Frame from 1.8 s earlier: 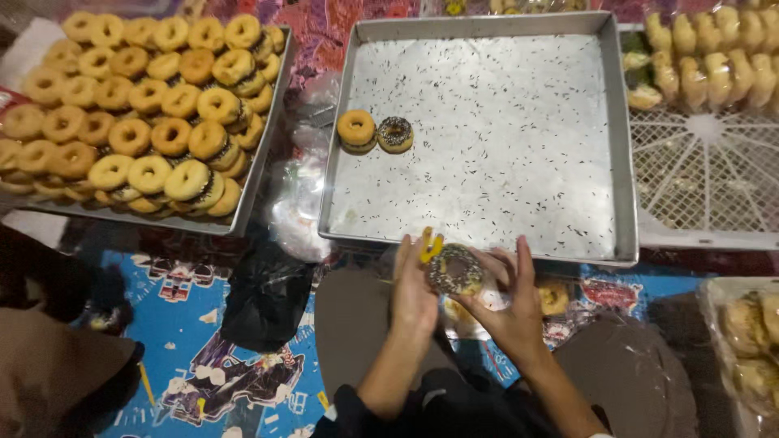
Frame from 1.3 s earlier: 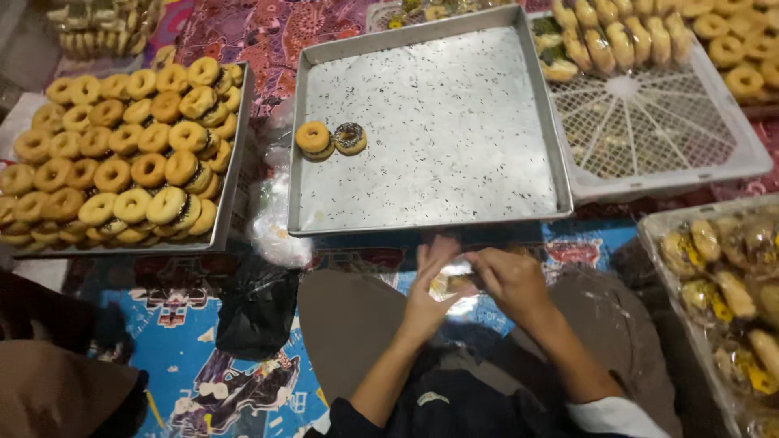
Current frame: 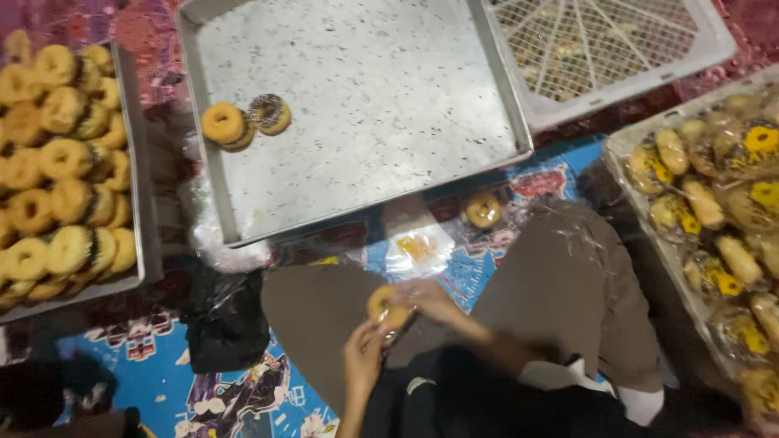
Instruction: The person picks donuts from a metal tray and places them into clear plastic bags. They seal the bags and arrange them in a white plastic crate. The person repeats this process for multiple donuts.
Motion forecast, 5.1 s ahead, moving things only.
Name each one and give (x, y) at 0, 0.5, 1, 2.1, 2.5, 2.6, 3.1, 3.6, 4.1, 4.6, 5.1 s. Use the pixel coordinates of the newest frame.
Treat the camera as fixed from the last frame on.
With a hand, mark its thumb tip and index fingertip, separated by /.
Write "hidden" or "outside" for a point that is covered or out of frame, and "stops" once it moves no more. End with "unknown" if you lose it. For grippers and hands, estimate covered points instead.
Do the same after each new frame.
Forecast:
chocolate sprinkle donut: (388, 307) (438, 236) (647, 319) hidden hidden hidden hidden hidden hidden hidden hidden
chocolate sprinkle donut: (269, 114) (269, 114) (269, 114) (269, 114) (269, 114) (269, 114) (269, 114) (251, 147) (356, 229) (428, 272) (399, 307)
clear plastic bag with yellow label: (391, 314) (436, 242) (645, 314) hidden hidden hidden hidden hidden hidden hidden hidden
clear plastic bag with yellow label: hidden hidden hidden hidden hidden (427, 261) (411, 286) (233, 259) (318, 224) (422, 282) (394, 316)
left hand: (385, 326)/(381, 317) (431, 236)/(445, 237) (593, 288)/(604, 274) outside (501, 248)/(487, 223) (428, 256)/(407, 238) (403, 280)/(373, 254) (216, 266)/(240, 243) (305, 230)/(320, 214) (403, 259)/(406, 243) (456, 377)/(471, 369)
right hand: (399, 297)/(397, 294) (467, 253)/(460, 221) (663, 308)/(646, 265) outside (625, 249)/(618, 224) (525, 268)/(515, 252) (389, 258)/(385, 247) (241, 173)/(244, 102) (362, 253)/(386, 174) (432, 261)/(423, 248) (508, 256)/(509, 220)

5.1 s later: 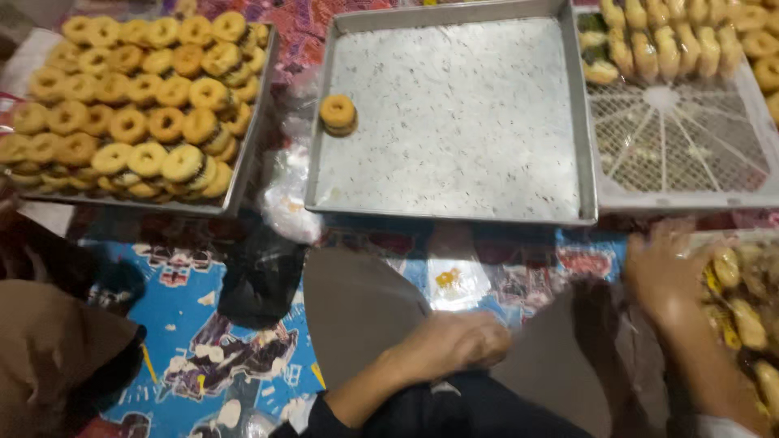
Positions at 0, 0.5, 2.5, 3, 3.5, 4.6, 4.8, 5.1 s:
chocolate sprinkle donut: (448, 285) (414, 306) (529, 257) stops
chocolate sprinkle donut: (337, 111) (337, 111) (398, 207) (451, 239) (493, 305) (376, 311) (491, 259) (505, 257)
clear plastic bag with yellow label: (446, 287) (415, 306) (529, 257) stops
clear plastic bag with yellow label: hidden hidden (336, 179) (442, 224) (492, 294) (376, 314) (491, 258) (505, 256)
left hand: (496, 342)/(510, 343) (387, 291)/(392, 289) (328, 169)/(350, 165) (454, 224)/(464, 220) (478, 280)/(489, 284) (374, 328)/(370, 320) (429, 305)/(421, 281) (448, 283)/(428, 255)
right hand: (563, 273)/(577, 240) (434, 277)/(427, 279) (411, 173)/(387, 172) (464, 252)/(482, 210) (509, 292)/(502, 274) (398, 313)/(401, 306) (497, 271)/(502, 261) (479, 253)/(488, 257)

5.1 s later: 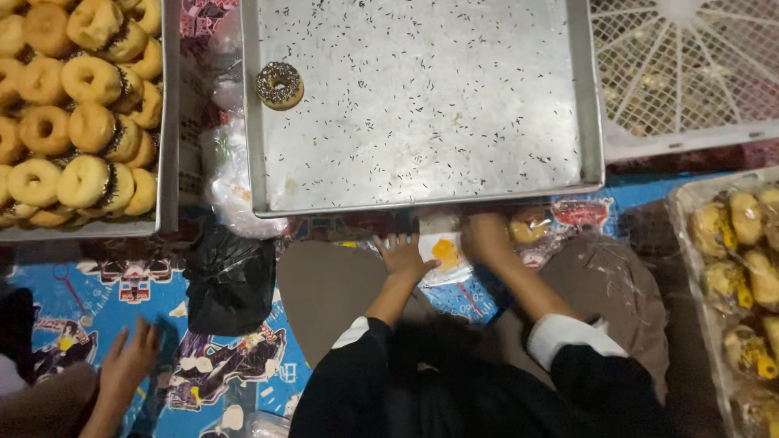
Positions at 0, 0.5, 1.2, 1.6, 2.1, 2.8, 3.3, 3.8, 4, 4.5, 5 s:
chocolate sprinkle donut: (529, 226) hidden hidden hidden hidden hidden hidden hidden (557, 276) hidden hidden
chocolate sprinkle donut: (500, 228) (529, 218) (529, 218) (529, 218) (529, 218) (529, 218) (529, 218) (546, 251) (555, 269) hidden hidden
chocolate sprinkle donut: (280, 85) (280, 85) (356, 189) (399, 211) (474, 314) (459, 372) (403, 300) (495, 226) (507, 255) (630, 316) outside
clear plastic bag with yellow label: (529, 226) hidden hidden hidden hidden hidden hidden hidden (557, 276) hidden hidden
clear plastic bag with yellow label: (500, 228) (529, 218) (529, 218) (529, 218) (529, 218) (529, 218) (529, 218) (546, 251) (555, 269) hidden hidden
clear plastic bag with yellow label: (443, 251) (396, 229) (266, 200) (377, 226) (476, 331) (463, 396) (411, 313) (521, 231) (558, 264) (670, 329) outside
left hand: (439, 262)/(413, 231) (387, 246)/(371, 231) (249, 198)/(277, 173) (390, 216)/(396, 204) (459, 303)/(471, 291) (434, 353)/(457, 336) (403, 327)/(394, 313) (509, 219)/(508, 215) (533, 243)/(561, 247) (682, 322)/(667, 308) outside
right hand: (470, 222)/(480, 225) (404, 255)/(390, 247) (345, 204)/(362, 103) (414, 266)/(451, 192) (501, 299)/(495, 286) (458, 367)/(453, 352) (423, 303)/(420, 297) (522, 231)/(518, 213) (615, 302)/(620, 227) (776, 378)/(767, 350) outside

